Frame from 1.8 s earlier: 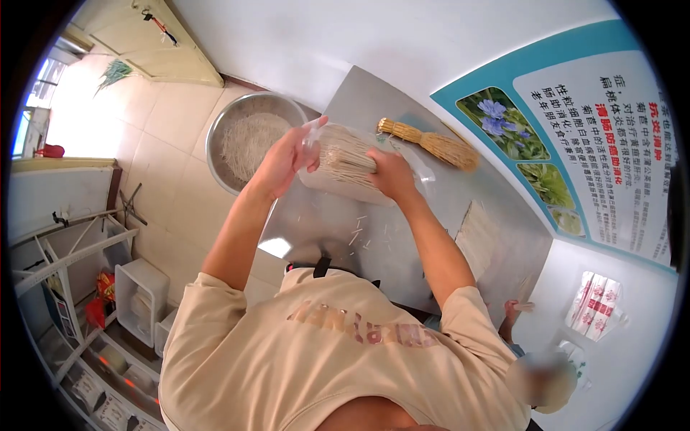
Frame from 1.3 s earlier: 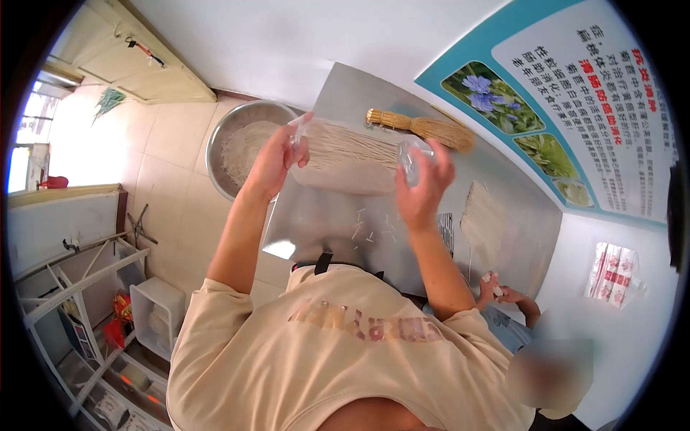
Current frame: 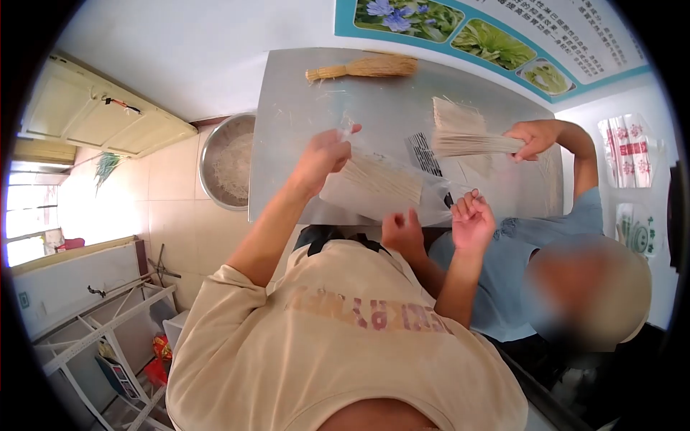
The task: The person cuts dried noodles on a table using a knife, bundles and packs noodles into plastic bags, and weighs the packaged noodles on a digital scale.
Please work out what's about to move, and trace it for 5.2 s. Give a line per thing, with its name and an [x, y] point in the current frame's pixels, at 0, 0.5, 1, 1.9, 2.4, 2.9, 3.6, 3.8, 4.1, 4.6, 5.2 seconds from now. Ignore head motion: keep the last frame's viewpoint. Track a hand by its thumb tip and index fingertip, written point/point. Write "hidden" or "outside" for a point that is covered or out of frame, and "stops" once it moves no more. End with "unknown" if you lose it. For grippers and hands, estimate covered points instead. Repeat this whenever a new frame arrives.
clear plastic bag of noodles: [379, 183] [384, 193] [387, 195] [226, 267] [186, 372] [159, 398] [121, 407] [117, 405] [118, 402] [117, 386] [105, 389]
left hand: [348, 150]/[360, 140] [356, 178]/[367, 155] [341, 187]/[358, 166] [213, 298]/[224, 278] [147, 378]/[171, 383] [217, 404]/[218, 396] [239, 371]/[241, 368] [215, 392]/[216, 387] [156, 400]/[156, 390] [131, 403]/[122, 397] [117, 393]/[117, 384]
right hand: [478, 201]/[475, 196] [484, 212]/[479, 209] [476, 220]/[473, 221] [231, 308]/[225, 289] [150, 365]/[152, 369] [134, 407]/[134, 407] [97, 410]/[101, 414] [96, 409]/[98, 412] [97, 408]/[99, 409] [95, 398]/[97, 401] [86, 394]/[87, 395]

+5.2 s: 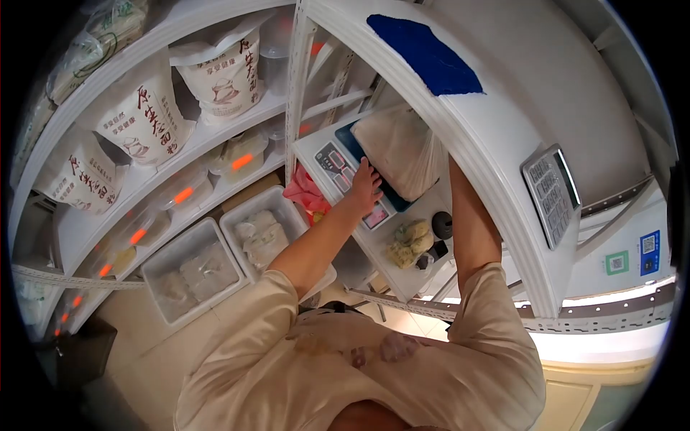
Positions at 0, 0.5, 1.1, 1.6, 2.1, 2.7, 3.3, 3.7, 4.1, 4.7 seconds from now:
left hand: [362, 160]/[372, 169] [250, 286]/[254, 288] [227, 358]/[220, 358] [217, 344]/[216, 342] [220, 347]/[220, 349] [233, 353]/[223, 353] [218, 327]/[218, 326] [230, 254]/[231, 249] [308, 186]/[313, 177] [315, 194]/[327, 192]
right hand: [465, 99]/[462, 91] [465, 118]/[465, 112] [467, 148]/[473, 144] [413, 117]/[410, 114] [404, 117]/[403, 115] [394, 127]/[393, 127] [387, 127]/[388, 127] [402, 113]/[407, 110] [418, 111]/[425, 106] [410, 116]/[412, 109]

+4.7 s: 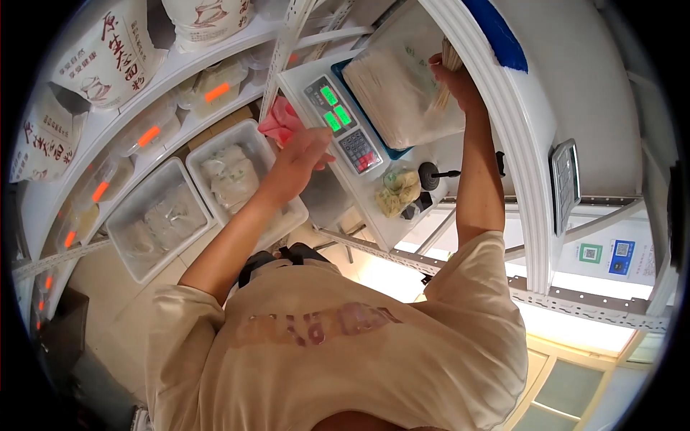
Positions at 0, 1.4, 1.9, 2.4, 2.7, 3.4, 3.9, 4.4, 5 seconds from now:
bundle of dried noodles: [446, 75] [458, 210] [473, 305] [311, 227] [271, 222] [226, 238] [220, 271] [246, 244] [270, 230]
left hand: [323, 137]/[332, 134] [424, 115]/[427, 139] [399, 127]/[416, 137] [298, 211]/[310, 225] [277, 221]/[282, 229] [233, 244]/[241, 242] [228, 288]/[235, 285] [256, 258]/[269, 265] [287, 240]/[288, 246]
right hand: [433, 66]/[435, 59] [450, 186]/[451, 189] [497, 311]/[504, 306] [314, 193]/[309, 188] [275, 177]/[271, 184] [231, 189]/[216, 192] [210, 252]/[203, 242] [235, 205]/[224, 193] [257, 209]/[244, 196]

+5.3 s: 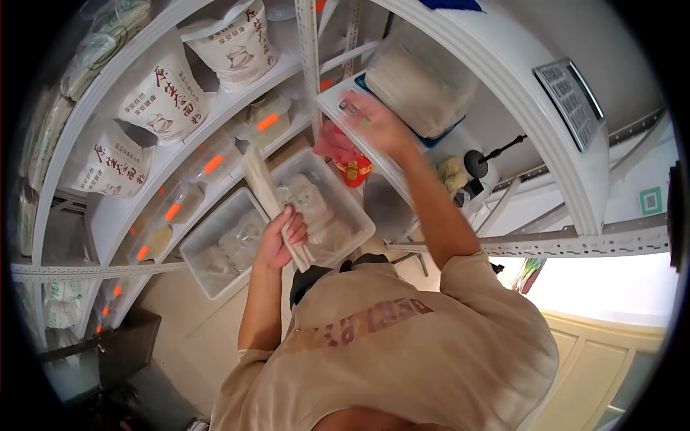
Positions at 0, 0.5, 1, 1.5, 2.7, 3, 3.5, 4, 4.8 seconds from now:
clear plastic bag of noodles: [418, 88] [408, 94] [412, 94] [405, 95] [406, 93] [406, 93] [400, 93] stops
bundle of dried noodles: [277, 208] [214, 256] [207, 250] [206, 242] [218, 243] [216, 239] [213, 241] [210, 248] [210, 248]
left hand: [288, 211]/[289, 222] [222, 251]/[225, 261] [213, 245]/[217, 255] [213, 238]/[216, 248] [224, 238]/[227, 248] [221, 236]/[225, 243] [218, 237]/[221, 246] [215, 243]/[218, 251] [215, 244]/[218, 252]
right hand: [346, 118]/[342, 100] [418, 70]/[421, 71] [435, 89]/[440, 91] [399, 73]/[409, 70] [410, 65]/[406, 63] [435, 82]/[436, 74] [435, 93]/[435, 94] [409, 69]/[415, 60] [415, 86]/[415, 85]

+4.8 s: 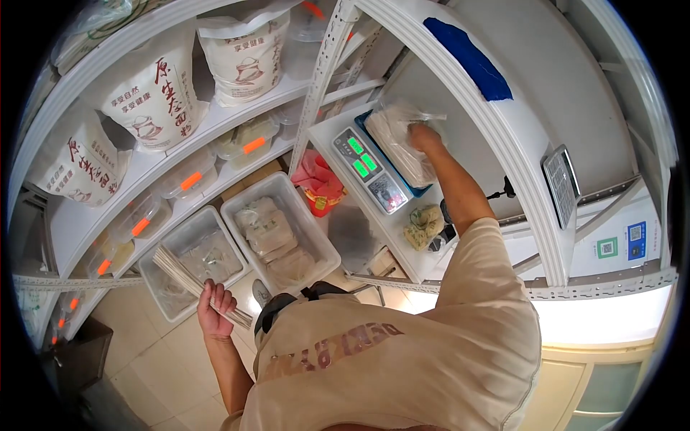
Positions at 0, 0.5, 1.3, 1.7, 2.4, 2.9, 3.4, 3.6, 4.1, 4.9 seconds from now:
bundle of dried noodles: [203, 288] [206, 285] [208, 279] [207, 277] [206, 275] [215, 260] [251, 237] [279, 228] [262, 233] [240, 244]
bundle of dried noodles: hidden hidden [435, 140] [439, 143] [452, 134] [433, 136] [415, 162] [335, 202] [279, 227] hidden
left hand: [208, 283]/[212, 293] [210, 279]/[214, 289] [213, 274]/[216, 284] [212, 274]/[215, 283] [212, 273]/[215, 283] [221, 254]/[225, 266] [263, 234]/[269, 239] [290, 223]/[304, 223] [272, 230]/[282, 230] [255, 252]/[256, 242]
right hand: [414, 137]/[412, 135] [407, 137]/[411, 132] [418, 127]/[427, 135] [427, 129]/[433, 140] [438, 126]/[439, 133] [407, 125]/[412, 138] [389, 146]/[409, 164] [319, 188]/[325, 193] [264, 213]/[269, 218] [428, 158]/[420, 166]

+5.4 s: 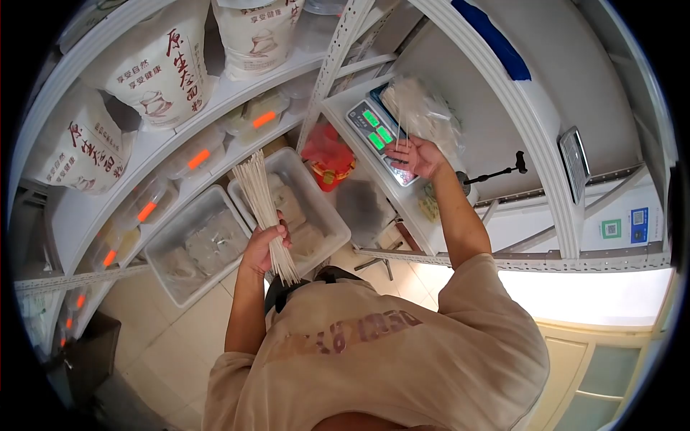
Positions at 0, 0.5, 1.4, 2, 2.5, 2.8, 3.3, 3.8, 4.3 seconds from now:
bundle of dried noodles: [266, 217] [283, 209] [340, 200] [318, 191] [317, 193] [298, 198] [229, 238] [224, 250] [224, 236]
left hand: [282, 228]/[283, 216] [300, 217]/[301, 207] [350, 205]/[364, 202] [331, 199]/[335, 195] [331, 206]/[336, 192] [313, 207]/[315, 196] [241, 244]/[238, 231] [234, 252]/[229, 240] [236, 243]/[232, 229]
right hand: [409, 133]/[395, 142] [407, 128]/[398, 134] [358, 234]/[357, 242] [335, 229]/[344, 235] [334, 225]/[342, 239] [382, 180]/[386, 185] [430, 97]/[425, 84] [441, 106]/[442, 100] [444, 93]/[454, 83]

